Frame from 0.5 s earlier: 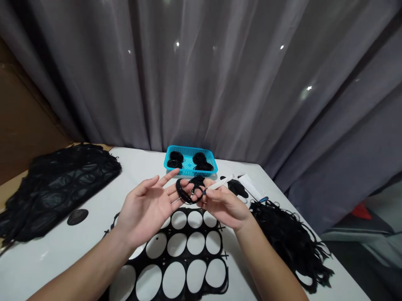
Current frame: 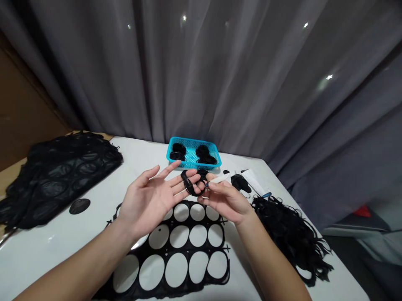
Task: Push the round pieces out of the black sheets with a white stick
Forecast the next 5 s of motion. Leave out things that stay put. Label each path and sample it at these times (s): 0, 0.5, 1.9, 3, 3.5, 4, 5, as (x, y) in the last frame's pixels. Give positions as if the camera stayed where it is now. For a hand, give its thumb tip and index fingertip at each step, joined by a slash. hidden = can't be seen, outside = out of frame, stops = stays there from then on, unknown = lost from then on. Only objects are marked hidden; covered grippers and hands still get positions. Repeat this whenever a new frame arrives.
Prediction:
white stick: (221, 178) (209, 182) (206, 140) (329, 211) (317, 212) (307, 213) (210, 256)
black sheet with empty holes: (170, 251) (168, 246) (175, 231) (296, 242) (288, 239) (281, 236) hidden
bunch of black rings: (192, 183) (191, 205) (202, 152) (204, 150) stops
black sheet with round pieces: hidden hidden hidden (56, 171) (52, 179) (96, 193) (178, 219)
left hand: (165, 166)/(182, 161) (159, 211)/(163, 205) (140, 213)/(136, 221) (80, 171)/(79, 165) (60, 170)/(56, 179) unknown
right hand: (209, 184)/(212, 184) (194, 197)/(201, 194) (197, 140)/(199, 138) (303, 214)/(306, 221) unknown

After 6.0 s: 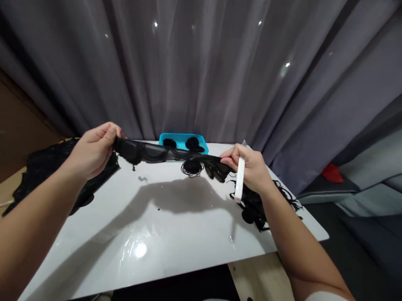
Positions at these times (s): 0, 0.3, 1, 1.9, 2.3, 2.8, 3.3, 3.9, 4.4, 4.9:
white stick: (240, 177) (224, 251) (228, 226) (229, 194) (227, 196) (227, 195) (221, 218) (222, 182) (221, 182) (227, 177)
black sheet with round pieces: (173, 156) (169, 212) (167, 214) (163, 213) stops
left hand: (120, 124)/(121, 137) (116, 187)/(116, 184) (139, 185)/(139, 182) (208, 224)/(214, 208) (205, 225)/(213, 211) stops
right hand: (222, 157)/(240, 164) (211, 234)/(217, 237) (225, 216)/(232, 219) (214, 197)/(218, 199) (216, 203)/(218, 205) (217, 203)/(218, 204) (217, 209)/(214, 209) (212, 187)/(214, 190) (212, 187)/(215, 189) (225, 176)/(221, 177)

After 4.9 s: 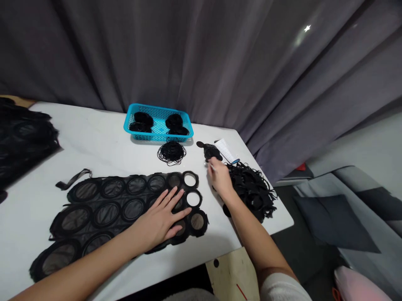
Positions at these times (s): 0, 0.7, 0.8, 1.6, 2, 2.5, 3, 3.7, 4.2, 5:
white stick: (210, 170) (188, 177) (188, 176) (203, 181) (191, 199) (180, 221) (218, 211) (214, 218) (213, 232) (207, 241)
left hand: (180, 226)/(192, 211) (166, 218)/(172, 198) (165, 217)/(172, 198) (163, 227)/(174, 210) (163, 232)/(176, 216) (161, 232)/(175, 217) (179, 248)/(193, 229) (184, 256)/(197, 234) stops
right hand: (207, 168)/(204, 169) (175, 185)/(179, 189) (174, 185)/(178, 189) (192, 181)/(192, 185) (177, 207)/(182, 211) (174, 213)/(171, 217) (206, 210)/(205, 215) (200, 226)/(203, 230) (200, 231)/(200, 236) (206, 222)/(200, 221)

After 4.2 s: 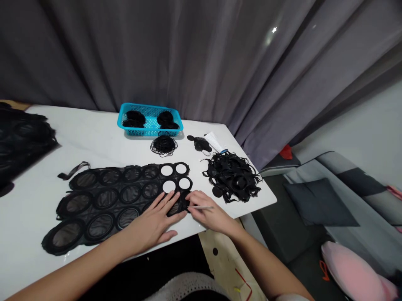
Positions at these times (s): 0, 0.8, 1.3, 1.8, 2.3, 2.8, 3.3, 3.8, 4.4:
white stick: (201, 207) (197, 217) (192, 201) (185, 204) (204, 182) (165, 209) (165, 209) (167, 209) (163, 218)
left hand: (176, 231)/(187, 213) (175, 230)/(187, 211) (159, 239)/(171, 217) (159, 240)/(171, 221) (158, 241)/(171, 222) (139, 254)/(151, 229) stops
right hand: (190, 208)/(189, 211) (196, 202)/(190, 201) (180, 201)/(176, 204) (173, 213)/(175, 216) (192, 181)/(188, 184) (151, 222)/(150, 226) (151, 223)/(152, 227) (151, 224)/(152, 228) (159, 212)/(153, 214)

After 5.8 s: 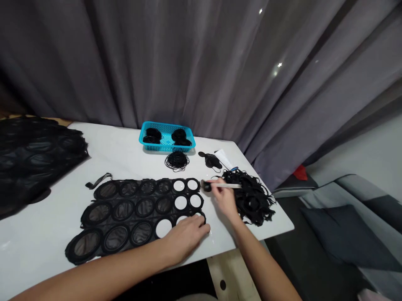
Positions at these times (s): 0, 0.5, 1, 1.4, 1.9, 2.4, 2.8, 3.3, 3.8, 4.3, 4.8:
white stick: (225, 185) (258, 187) (179, 196) (178, 197) (192, 173) (175, 180) (176, 180) (176, 182) (171, 191) (175, 171) (157, 183)
bunch of thin black discs: (207, 186) (239, 184) hidden hidden hidden hidden hidden hidden hidden hidden hidden
left hand: (198, 233)/(206, 233) (167, 227)/(177, 218) (154, 236)/(164, 217) (153, 235)/(164, 218) (155, 234)/(163, 218) (158, 216)/(165, 199) (159, 216)/(165, 199) (158, 216)/(165, 199) (158, 216)/(164, 199) (151, 215)/(154, 193) (141, 222)/(147, 201)
right hand: (215, 183)/(209, 183) (238, 182)/(237, 184) (165, 208)/(170, 210) (165, 210)/(170, 212) (183, 173)/(182, 176) (164, 190)/(170, 191) (164, 190)/(169, 191) (164, 191)/(169, 192) (162, 195)/(162, 198) (167, 173)/(166, 175) (147, 193)/(151, 194)

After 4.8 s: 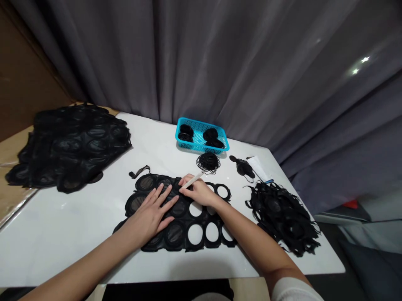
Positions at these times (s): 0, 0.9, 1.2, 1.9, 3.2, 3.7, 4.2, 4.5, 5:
white stick: (192, 181) (193, 196) (191, 201) (191, 201) (193, 228) (184, 261) (173, 225) (170, 228) (164, 258)
left hand: (173, 216)/(180, 197) (170, 232)/(179, 214) (169, 238)/(180, 219) (168, 238)/(180, 219) (165, 274)/(179, 250) (162, 270)/(178, 251) (144, 276)/(155, 250) (139, 281)/(154, 257) (136, 274)/(154, 255)
right hand: (181, 189)/(185, 190) (184, 199)/(183, 202) (179, 212)/(185, 214) (178, 212)/(185, 214) (176, 243)/(181, 247) (180, 243)/(174, 245) (158, 234)/(158, 241) (154, 245)/(160, 250) (152, 256)/(148, 257)

